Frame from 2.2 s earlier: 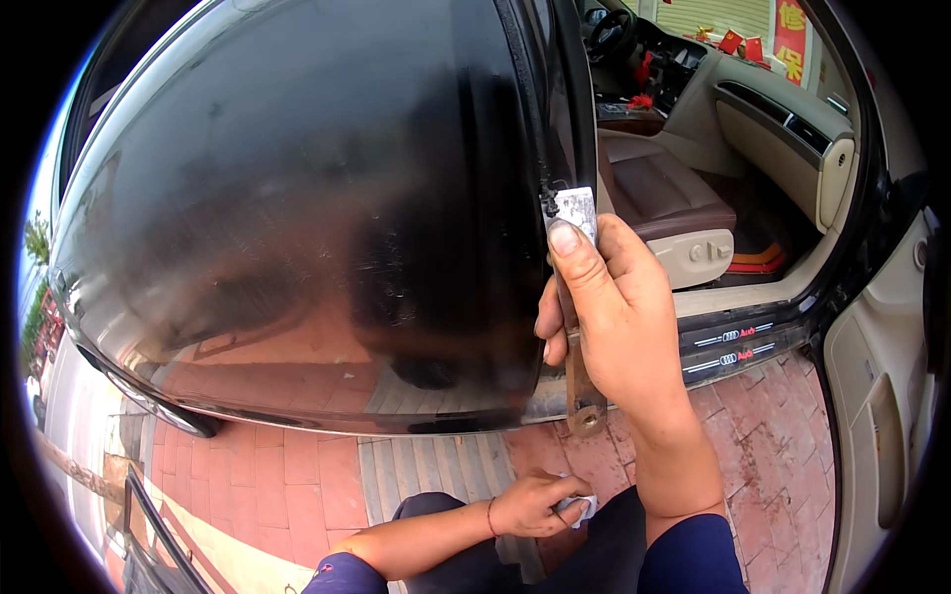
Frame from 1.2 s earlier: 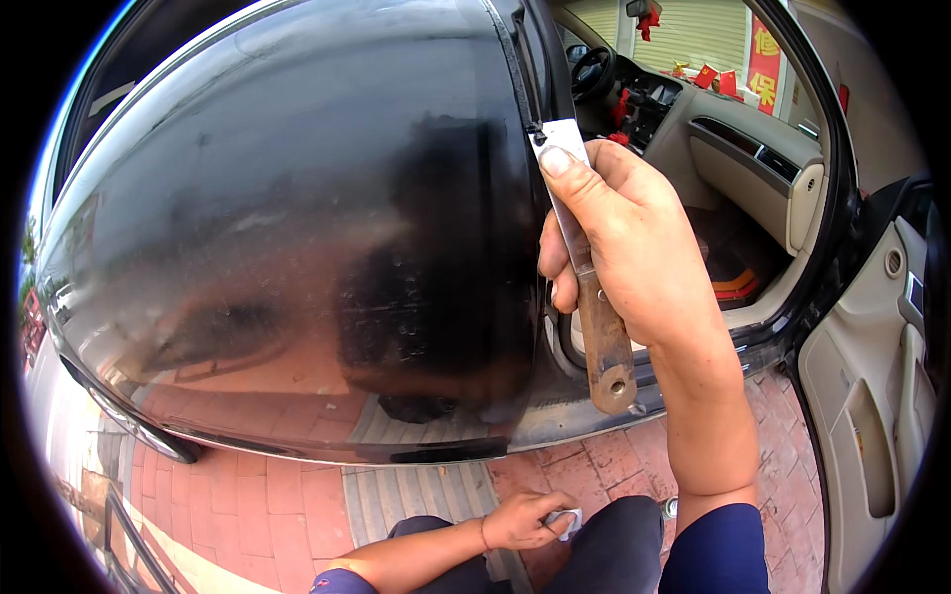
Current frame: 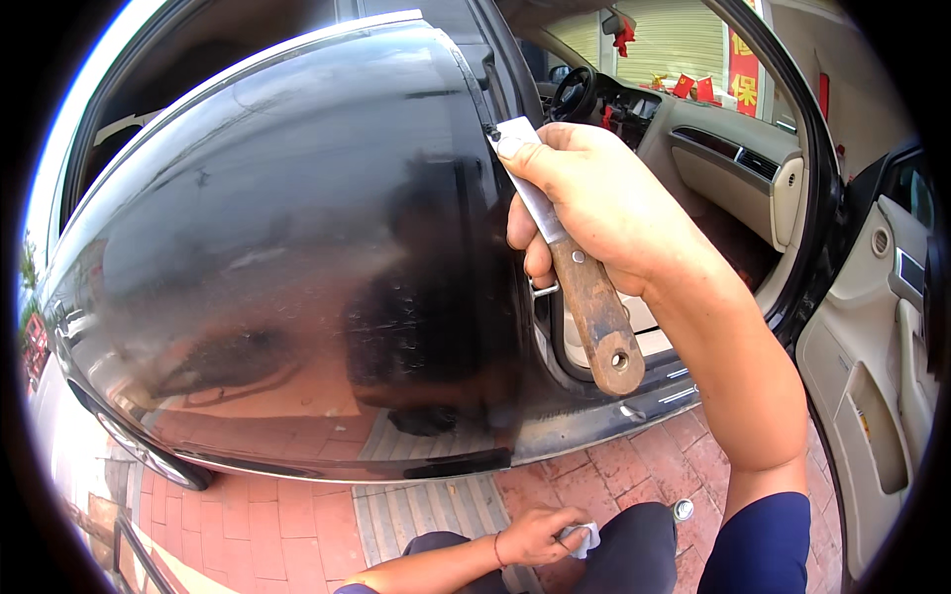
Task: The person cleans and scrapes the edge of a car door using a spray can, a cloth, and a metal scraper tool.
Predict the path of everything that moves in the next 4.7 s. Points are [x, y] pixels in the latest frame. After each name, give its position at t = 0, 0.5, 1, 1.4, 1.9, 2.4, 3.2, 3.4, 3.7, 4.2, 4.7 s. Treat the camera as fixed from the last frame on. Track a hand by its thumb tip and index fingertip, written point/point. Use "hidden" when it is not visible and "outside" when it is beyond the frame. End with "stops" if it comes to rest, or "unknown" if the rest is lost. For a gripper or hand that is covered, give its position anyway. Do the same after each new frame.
metal scraper with wooden handle: [565, 252] [561, 162] [547, 104] [644, 424] [600, 530] [604, 516] [557, 458] [557, 468] [532, 475] [521, 467] [522, 463]
white cloth: [582, 539] [581, 537] [582, 538] [559, 505] [572, 553] [574, 483] [536, 512] [550, 526] [533, 539] stops
left hand: [585, 533]/[590, 522] [584, 532]/[590, 521] [585, 532]/[589, 520] [561, 512]/[560, 504] [554, 546]/[555, 537] [569, 492]/[562, 466] [558, 518]/[551, 512] [548, 541]/[543, 531] [524, 555]/[520, 544] stops
right hand: [520, 150]/[515, 183] [485, 78]/[496, 119] [468, 39]/[480, 70] [632, 421]/[619, 412] [597, 536]/[599, 533] [584, 510]/[582, 517] [551, 457]/[552, 458] [549, 465]/[548, 466] [523, 470]/[520, 468] [512, 461]/[512, 463] [512, 456]/[513, 453]

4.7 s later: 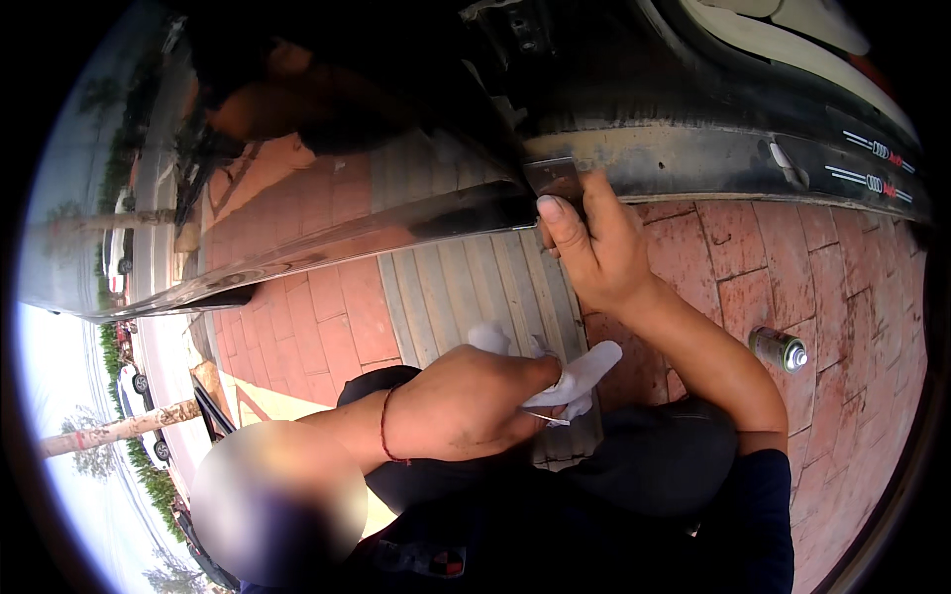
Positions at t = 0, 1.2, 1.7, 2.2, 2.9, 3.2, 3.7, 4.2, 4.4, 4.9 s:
metal scraper with wooden handle: [566, 223] [567, 230] [564, 230] [565, 225] [551, 220] [549, 221] [544, 195] [541, 218] [546, 193] [515, 142]
white cloth: [569, 382] [573, 386] [572, 380] [577, 390] [585, 371] [598, 365] [614, 384] [614, 373] stops
left hand: [542, 422]/[546, 391] [542, 423]/[550, 392] [543, 422]/[552, 390] [545, 422]/[552, 391] [570, 390]/[575, 359] [589, 377]/[604, 340] [619, 380]/[641, 350] [628, 351]/[635, 335] [629, 353]/[639, 334] [635, 349]/[648, 341]
right hand: [541, 206]/[549, 196] [537, 202]/[540, 194] [533, 196]/[532, 192] [532, 190]/[531, 184] [509, 172]/[520, 181] [497, 158]/[513, 174] [468, 126]/[501, 140] [474, 127]/[501, 142] [475, 128]/[502, 138] [410, 39]/[464, 87]

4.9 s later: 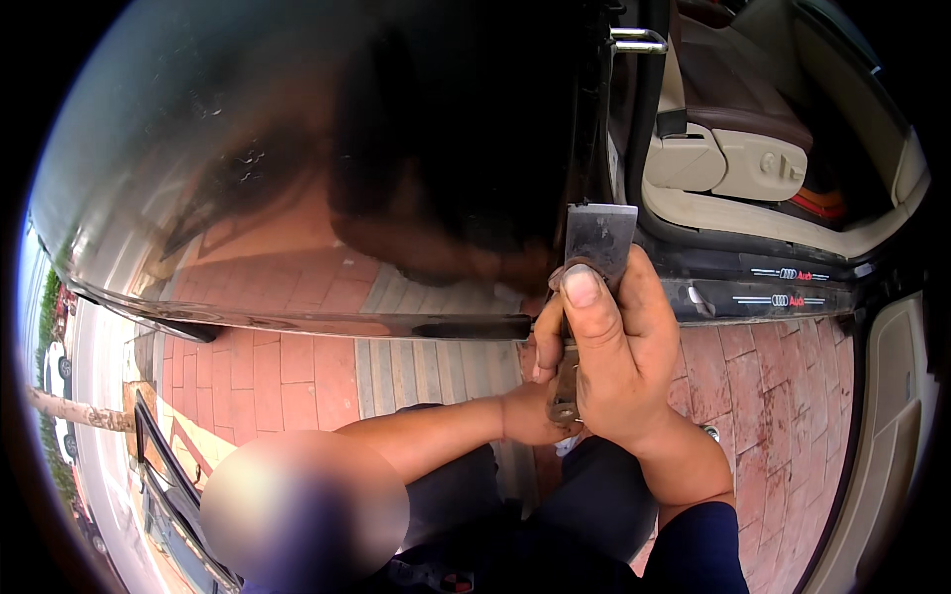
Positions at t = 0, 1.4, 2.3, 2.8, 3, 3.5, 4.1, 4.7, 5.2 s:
metal scraper with wooden handle: [584, 315] [577, 328] [593, 313] [603, 302] [611, 300] [613, 294] [637, 244] [681, 157] [691, 213]
white cloth: [568, 444] [566, 445] [560, 444] [539, 446] [544, 442] [559, 444] [555, 443] [556, 438] [551, 445]
left hand: [580, 426]/[589, 421] [581, 427]/[587, 420] [586, 422]/[597, 409] [579, 422]/[588, 407] [573, 426]/[591, 409] [572, 432]/[599, 403] [577, 435]/[593, 413] [579, 428]/[585, 417] [577, 436]/[585, 425]
right hand: [573, 284]/[563, 286] [575, 288]/[559, 293] [587, 249]/[569, 266] [600, 217]/[572, 238] [610, 206]/[583, 237] [618, 168]/[587, 212] [637, 105]/[600, 168] outside/[619, 31] outside/[614, 46]

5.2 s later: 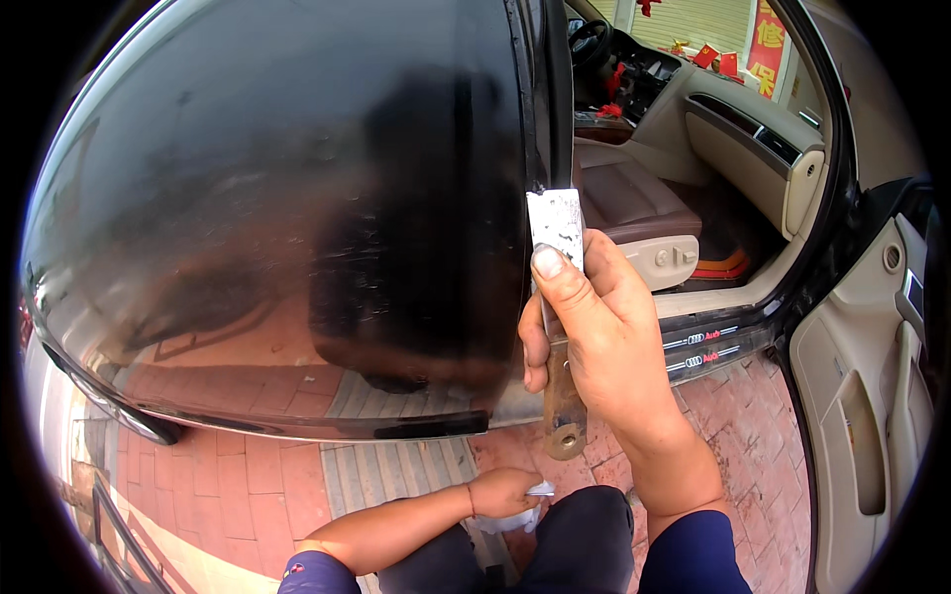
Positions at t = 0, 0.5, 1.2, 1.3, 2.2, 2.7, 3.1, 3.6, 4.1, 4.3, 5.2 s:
metal scraper with wooden handle: [560, 327] [563, 344] [555, 337] [552, 329] [554, 285] [572, 280] [572, 273] [566, 277] [569, 279] [566, 268] [573, 178]
right hand: [545, 234]/[531, 260] [557, 268]/[545, 282] [542, 264]/[537, 287] [540, 257]/[536, 282] [540, 186]/[525, 217] [552, 164]/[539, 199] [548, 167]/[534, 199] [547, 164]/[536, 204] [548, 171]/[536, 206] [549, 160]/[536, 195] [537, 52]/[517, 94]

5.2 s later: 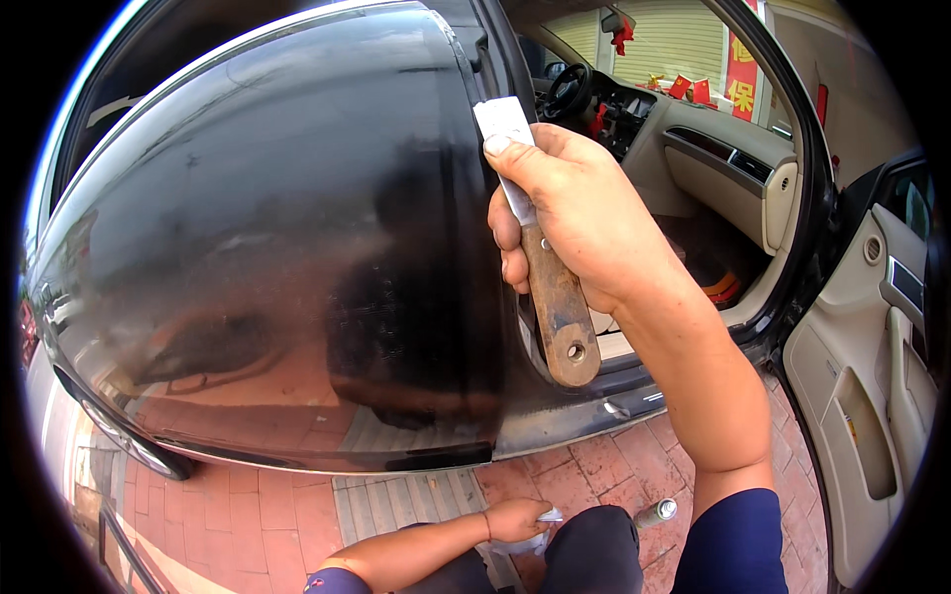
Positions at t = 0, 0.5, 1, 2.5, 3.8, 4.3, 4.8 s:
metal scraper with wooden handle: [538, 242] [634, 286] [593, 473] [543, 178] [489, 97] [464, 90] [451, 76]
white cloth: [533, 538] [532, 535] [575, 462] outside [315, 45] [313, 47] [307, 58]
left hand: [551, 526]/[553, 516] [550, 522]/[551, 513] [571, 477]/[568, 463] outside [343, 54]/[325, 43] [343, 56]/[323, 46] [331, 73]/[327, 52]
right hand: [503, 147]/[493, 177] [631, 205]/[611, 223] [590, 483]/[591, 471] [524, 147]/[516, 202] [467, 93]/[473, 129] [443, 79]/[449, 116] [434, 67]/[432, 99]

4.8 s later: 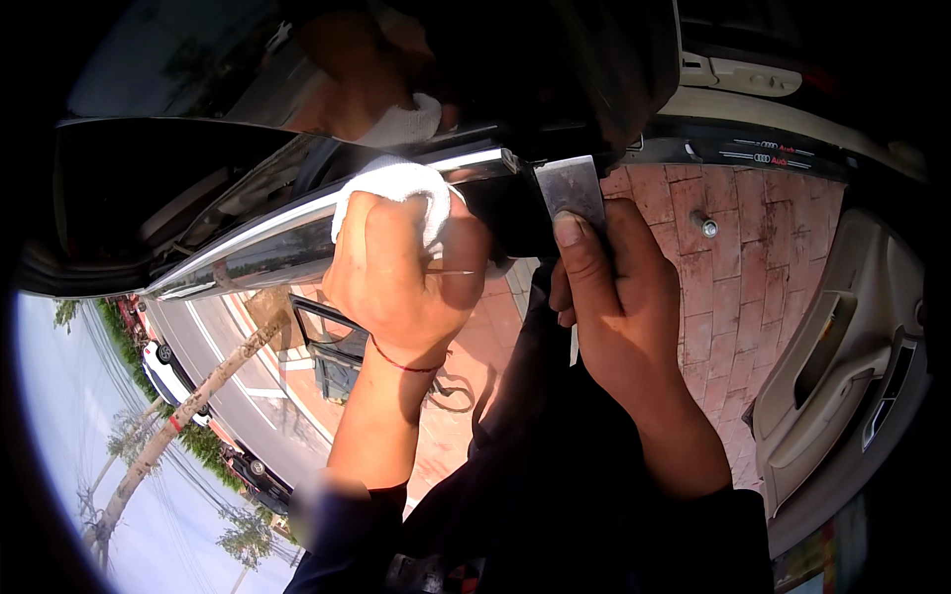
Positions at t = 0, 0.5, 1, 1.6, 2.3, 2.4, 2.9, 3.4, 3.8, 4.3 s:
metal scraper with wooden handle: [582, 249] [590, 252] [578, 245] [594, 284] [575, 282] [584, 284] [593, 282] [581, 274] [593, 277] [581, 280]
white cloth: [395, 196] [394, 197] [393, 206] [374, 215] [374, 215] [377, 218] [370, 221] [346, 218] [336, 219] [305, 217]
left hand: [447, 204]/[426, 202] [448, 202]/[414, 214] [445, 213]/[420, 217] [415, 222]/[387, 235] [417, 227]/[387, 238] [421, 227]/[392, 237] [421, 227]/[375, 239] [392, 230]/[357, 240] [387, 234]/[340, 231] [362, 237]/[316, 222]
right hand: [567, 230]/[567, 240] [572, 239]/[572, 260] [562, 229]/[564, 241] [577, 268]/[585, 261] [561, 270]/[569, 250] [563, 271]/[573, 252] [582, 270]/[592, 270] [569, 261]/[587, 252] [579, 268]/[591, 263] [564, 269]/[581, 256]

